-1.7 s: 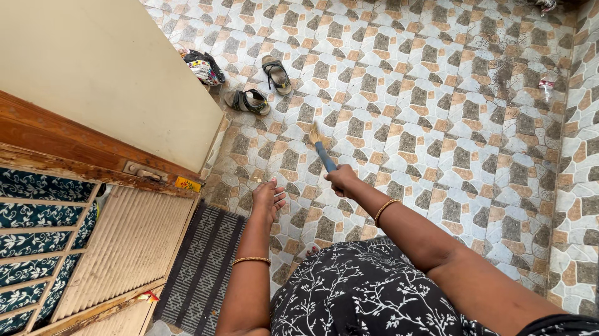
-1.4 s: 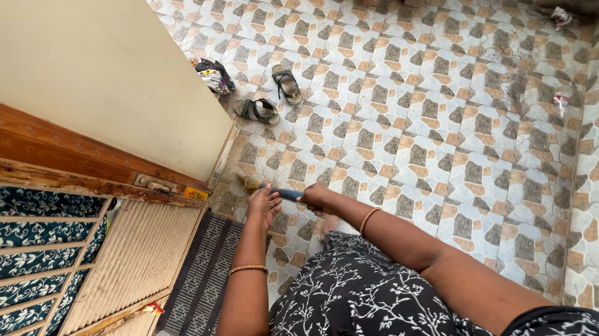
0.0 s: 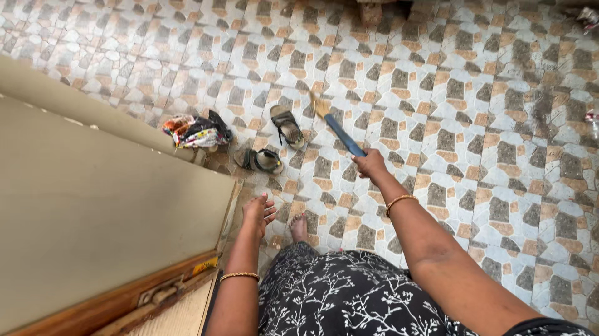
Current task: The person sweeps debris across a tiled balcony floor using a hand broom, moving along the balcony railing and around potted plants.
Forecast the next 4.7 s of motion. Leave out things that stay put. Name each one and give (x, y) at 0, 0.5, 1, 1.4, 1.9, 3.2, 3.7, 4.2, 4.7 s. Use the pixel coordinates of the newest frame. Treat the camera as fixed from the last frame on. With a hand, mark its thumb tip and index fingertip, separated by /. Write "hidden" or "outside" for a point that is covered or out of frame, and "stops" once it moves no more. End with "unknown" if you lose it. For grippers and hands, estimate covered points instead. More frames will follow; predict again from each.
straw hand broom with blue handle: (336, 127) (284, 160) (297, 145) (314, 151) (321, 189) (339, 166) (373, 171) (417, 140) (477, 220)
dark strapped sandal: (287, 128) (258, 132) (256, 141) stops
left hand: (264, 194)/(265, 195) (261, 184)/(260, 189) (263, 186)/(263, 189) (279, 181)/(279, 182) (282, 177)/(284, 179) (303, 173)/(304, 175) (306, 171)/(307, 175) (327, 171)/(326, 174) (354, 161)/(351, 164)
right hand: (351, 157)/(357, 155) (325, 185)/(322, 177) (331, 169)/(333, 172) (342, 196)/(343, 191) (349, 191)/(354, 195) (374, 184)/(375, 182) (400, 177)/(406, 176) (430, 179)/(431, 183) (449, 222)/(446, 227)

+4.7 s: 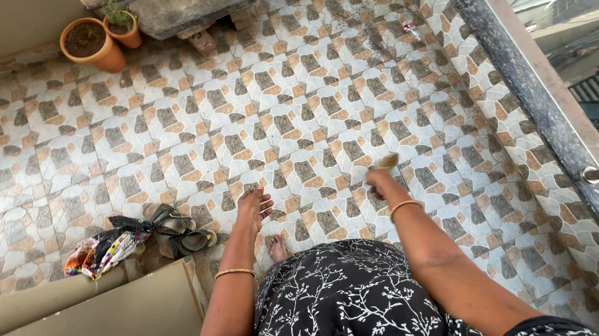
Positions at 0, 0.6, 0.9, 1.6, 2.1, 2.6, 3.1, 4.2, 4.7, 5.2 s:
straw hand broom with blue handle: (384, 163) (323, 130) (383, 158) (339, 141) (324, 150) (328, 127) (304, 138) (278, 136) (346, 89) (308, 121)
left hand: (261, 187)/(261, 190) (259, 172)/(259, 175) (257, 174)/(257, 178) (265, 169)/(264, 173) (266, 158)/(267, 163) (255, 157)/(257, 161) (249, 155)/(250, 159) (254, 153)/(256, 158) (250, 150)/(252, 155) (248, 154)/(249, 159)
right hand: (367, 179)/(368, 183) (346, 158)/(349, 163) (378, 167)/(378, 172) (360, 165)/(363, 170) (336, 171)/(342, 176) (350, 147)/(355, 150) (323, 157)/(326, 158) (305, 152)/(311, 150) (355, 121)/(358, 125) (325, 147)/(330, 147)

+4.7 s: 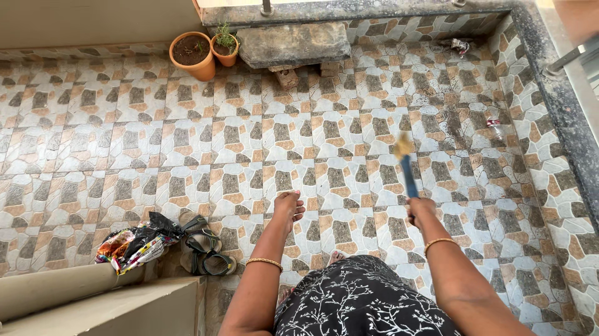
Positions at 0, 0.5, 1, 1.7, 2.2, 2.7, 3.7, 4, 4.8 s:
straw hand broom with blue handle: (406, 166) (359, 182) (369, 151) (314, 180) (434, 184) (335, 168) (299, 167) (334, 150) (319, 171)
left hand: (298, 192)/(298, 197) (295, 195)/(294, 199) (298, 194)/(297, 199) (302, 191)/(301, 196) (300, 191)/(299, 194) (301, 185)/(300, 189) (298, 181)/(298, 185) (301, 181)/(300, 186) (308, 179)/(307, 184)
right hand: (406, 198)/(408, 203) (367, 212)/(372, 213) (392, 184)/(393, 185) (354, 198)/(354, 193) (417, 195)/(420, 198) (369, 188)/(371, 190) (358, 175)/(359, 181) (374, 185)/(374, 187) (369, 189)/(367, 187)

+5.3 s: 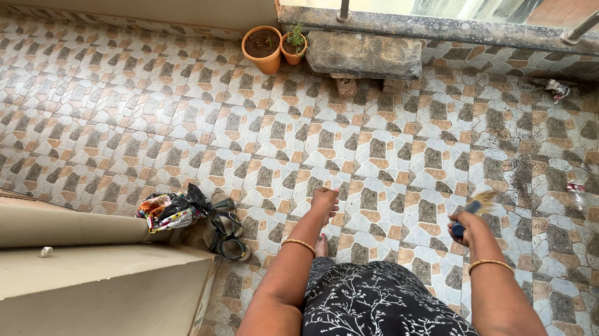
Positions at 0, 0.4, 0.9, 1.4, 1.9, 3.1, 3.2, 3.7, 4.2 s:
straw hand broom with blue handle: (472, 208) (365, 198) (476, 210) (357, 192) (421, 220) (366, 208) (356, 197) (456, 192) (347, 196)
right hand: (448, 215)/(451, 221) (400, 221)/(404, 225) (454, 217)/(456, 220) (399, 218)/(399, 213) (402, 240)/(409, 245) (388, 232)/(392, 236) (391, 223)/(392, 223) (440, 210)/(445, 213) (379, 222)/(380, 216)

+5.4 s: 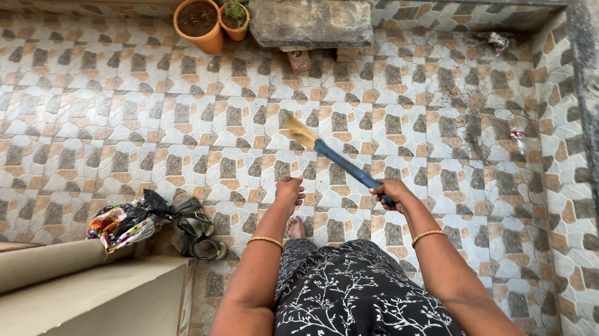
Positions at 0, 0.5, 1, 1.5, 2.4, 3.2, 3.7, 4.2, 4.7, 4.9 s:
straw hand broom with blue handle: (332, 155) (424, 183) (357, 157) (421, 151) (404, 75) (336, 92) (319, 89) (292, 122) (333, 100) (316, 121)
left hand: (302, 177)/(301, 182) (300, 177)/(299, 181) (309, 163)/(307, 167) (295, 132)/(295, 136) (309, 94)/(308, 99) (278, 136)/(276, 141) (271, 146)/(272, 152) (265, 151)/(266, 155) stops
right hand: (371, 192)/(371, 184) (414, 200)/(417, 204) (397, 195)/(398, 187) (419, 165)/(423, 169) (409, 97)/(415, 98) (351, 109)/(360, 110) (347, 105)/(350, 105) (315, 126)/(322, 127) (342, 116)/(349, 118) (328, 133)/(336, 132)

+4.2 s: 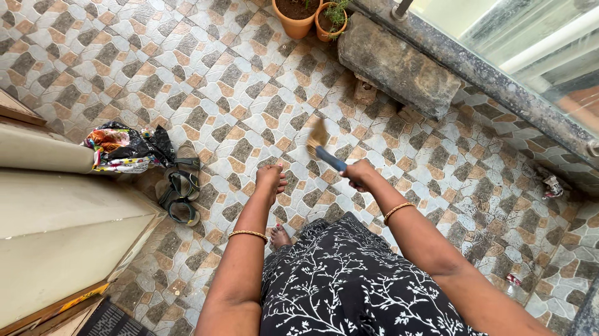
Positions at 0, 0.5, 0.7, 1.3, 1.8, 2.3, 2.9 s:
straw hand broom with blue handle: (325, 155) (377, 159) (347, 168) (355, 112) (312, 65) (267, 81) (284, 218)
left hand: (282, 165)/(281, 169) (276, 168)/(275, 172) (278, 163)/(278, 168) (266, 136)/(265, 140) (240, 142)/(243, 147) (251, 185)/(253, 187) (283, 231)/(285, 230)
right hand: (344, 173)/(349, 178) (375, 179)/(380, 185) (351, 187)/(359, 191) (363, 125)/(369, 131) (323, 87)/(329, 91) (298, 86)/(307, 92) (327, 200)/(321, 197)

